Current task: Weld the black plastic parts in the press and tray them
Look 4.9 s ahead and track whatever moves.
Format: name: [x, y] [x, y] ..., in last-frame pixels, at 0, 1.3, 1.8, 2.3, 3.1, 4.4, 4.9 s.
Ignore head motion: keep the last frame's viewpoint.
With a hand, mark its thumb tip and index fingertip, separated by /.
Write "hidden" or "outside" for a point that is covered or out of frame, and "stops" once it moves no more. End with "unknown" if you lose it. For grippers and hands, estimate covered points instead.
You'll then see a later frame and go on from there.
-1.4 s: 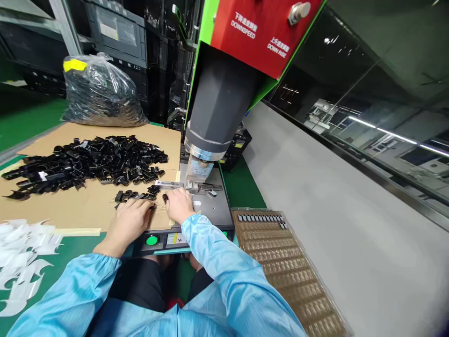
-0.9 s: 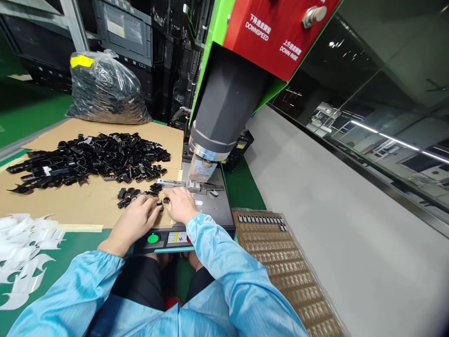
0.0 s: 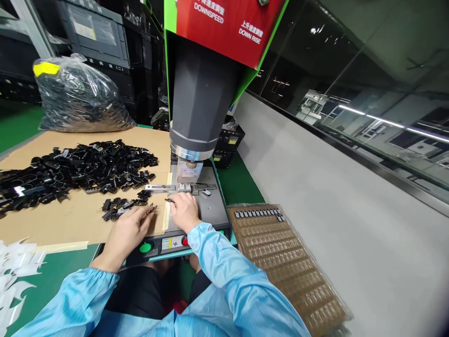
small black plastic part: [154, 208] [183, 187] [183, 187] [183, 187] [183, 187] [182, 230] [181, 235]
small black plastic part: [169, 200] [189, 188] [189, 188] [189, 188] [189, 188] [189, 230] [193, 231]
left hand: [153, 214]/[152, 208] [145, 244]/[157, 222] [148, 239]/[156, 220] [151, 202]/[143, 187] [175, 194]/[169, 184] [186, 236]/[180, 227] [182, 235]/[178, 228]
right hand: [171, 202]/[169, 199] [220, 234]/[217, 215] [221, 230]/[217, 215] [193, 216]/[197, 196] [192, 196]/[197, 184] [187, 237]/[188, 224] [192, 231]/[194, 219]

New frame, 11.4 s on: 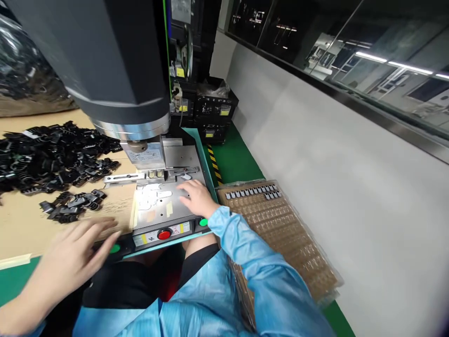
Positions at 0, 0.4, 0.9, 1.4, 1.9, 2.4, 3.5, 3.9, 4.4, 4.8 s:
small black plastic part: hidden hidden hidden hidden hidden hidden [105, 209] [107, 210] [124, 193] [152, 174]
small black plastic part: hidden hidden hidden hidden hidden hidden [120, 205] [120, 213] [156, 183] [157, 173]
small white piece: hidden [148, 194] [140, 190] [153, 175] [152, 174] [150, 174] [150, 174] [150, 174] [150, 174] hidden
small white piece: hidden [170, 187] [161, 184] [160, 180] [159, 177] [157, 173] [157, 173] [157, 173] [157, 173] hidden
left hand: [122, 234]/[125, 224] [157, 197]/[155, 191] [138, 186]/[139, 190] [152, 176]/[154, 176] [154, 183]/[154, 176] [97, 211]/[93, 201] [107, 212]/[106, 211] [107, 214]/[107, 211] [123, 199]/[123, 192] [153, 178]/[150, 173]
right hand: [181, 196]/[177, 189] [169, 190]/[170, 189] [164, 185]/[163, 186] [159, 178]/[159, 173] [158, 184]/[154, 171] [110, 194]/[94, 187] [124, 210]/[121, 203] [127, 214]/[125, 210] [154, 187]/[153, 182] [157, 179]/[157, 171]

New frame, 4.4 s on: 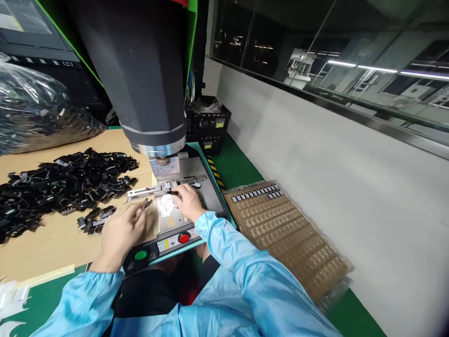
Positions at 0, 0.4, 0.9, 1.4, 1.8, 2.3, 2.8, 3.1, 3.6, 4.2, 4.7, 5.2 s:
small black plastic part: [147, 204] [168, 185] stops
small black plastic part: [173, 193] [172, 185] stops
left hand: [147, 209]/[145, 204] [169, 189]/[165, 186] [154, 218]/[151, 205] [136, 247]/[141, 228] [135, 205]/[131, 203] [80, 214]/[76, 216] [87, 218]/[83, 221] [87, 221]/[83, 223] [83, 224]/[77, 226] [103, 219]/[99, 219] [105, 212]/[104, 212] [91, 211]/[91, 212]
right hand: [171, 197]/[170, 192] [172, 190]/[171, 183] [196, 204]/[193, 194] [219, 222]/[210, 208] [197, 206]/[194, 197] stops

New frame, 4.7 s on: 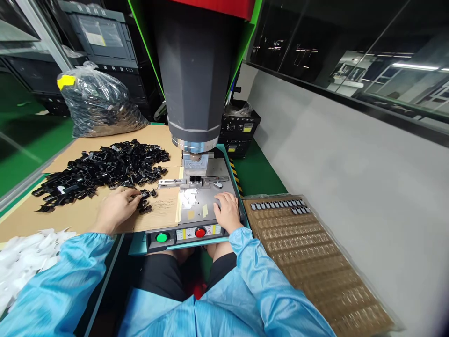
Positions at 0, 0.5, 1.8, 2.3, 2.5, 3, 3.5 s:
small black plastic part: [193, 180] [193, 180] [193, 180] [196, 212] [195, 222] [194, 226] [191, 229]
small black plastic part: [199, 180] [199, 180] [198, 179] [202, 212] [202, 221] [201, 226] [205, 228]
left hand: [140, 194]/[138, 195] [130, 192]/[129, 192] [197, 181]/[192, 181] [197, 220]/[193, 210] [197, 228]/[192, 219] [197, 232]/[193, 224] [191, 230]/[193, 219]
right hand: [216, 204]/[214, 198] [216, 204]/[213, 198] [197, 179]/[197, 177] [201, 218]/[200, 207] [199, 227]/[200, 214] [197, 230]/[200, 219] [207, 224]/[204, 216]

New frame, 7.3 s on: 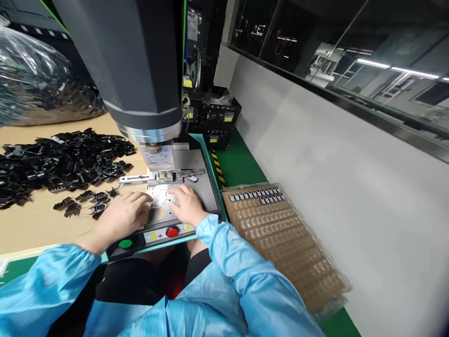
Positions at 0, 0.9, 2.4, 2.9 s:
right hand: [171, 202]/[168, 193] [173, 198]/[170, 196] [178, 201]/[173, 194] [179, 197]/[179, 197]

